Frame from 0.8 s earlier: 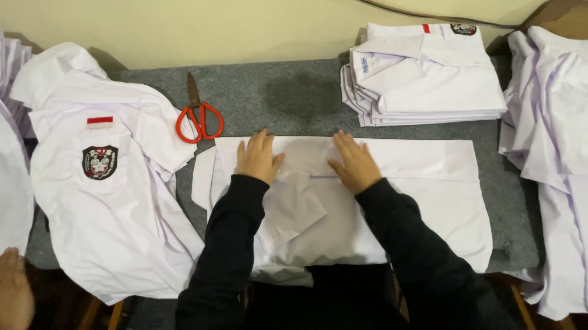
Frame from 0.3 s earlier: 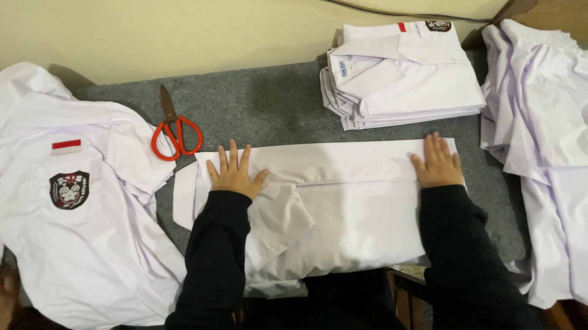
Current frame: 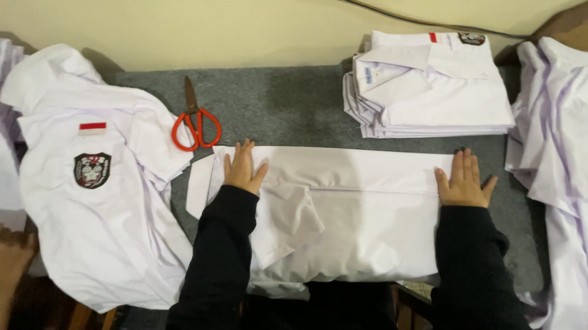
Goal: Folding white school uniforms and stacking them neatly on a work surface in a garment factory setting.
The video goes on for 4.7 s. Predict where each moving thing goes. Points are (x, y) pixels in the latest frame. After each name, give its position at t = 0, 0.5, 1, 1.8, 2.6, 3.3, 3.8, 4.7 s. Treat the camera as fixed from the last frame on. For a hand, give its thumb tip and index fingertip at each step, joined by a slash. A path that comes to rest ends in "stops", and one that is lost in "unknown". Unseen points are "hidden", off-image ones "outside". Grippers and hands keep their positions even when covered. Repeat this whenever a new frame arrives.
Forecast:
left hand: (266, 165)/(252, 144) (245, 169)/(220, 150) (214, 199)/(223, 171) (243, 207)/(242, 206) (242, 176)/(237, 186) (234, 173)/(232, 180) (274, 178)/(274, 163) (278, 182)/(252, 154)
right hand: (439, 167)/(460, 153) (437, 166)/(460, 152) (424, 171)/(437, 146) (314, 188)/(314, 188) (302, 159)/(313, 159) (305, 162)/(313, 161) (277, 179)/(275, 158) (274, 191)/(289, 162)

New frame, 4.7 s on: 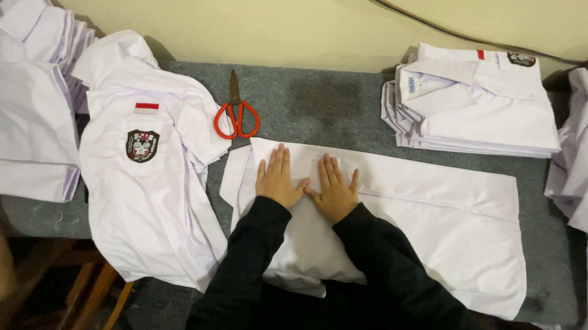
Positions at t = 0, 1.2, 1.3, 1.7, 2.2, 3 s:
left hand: (308, 181)/(286, 151) (273, 186)/(263, 179) (272, 186)/(263, 179) (271, 187)/(263, 185) (264, 185)/(260, 180) (300, 168)/(280, 144)
right hand: (303, 188)/(320, 162) (336, 178)/(343, 179) (336, 178)/(343, 179) (334, 178)/(342, 181) (335, 181)/(344, 173) (309, 177)/(313, 153)

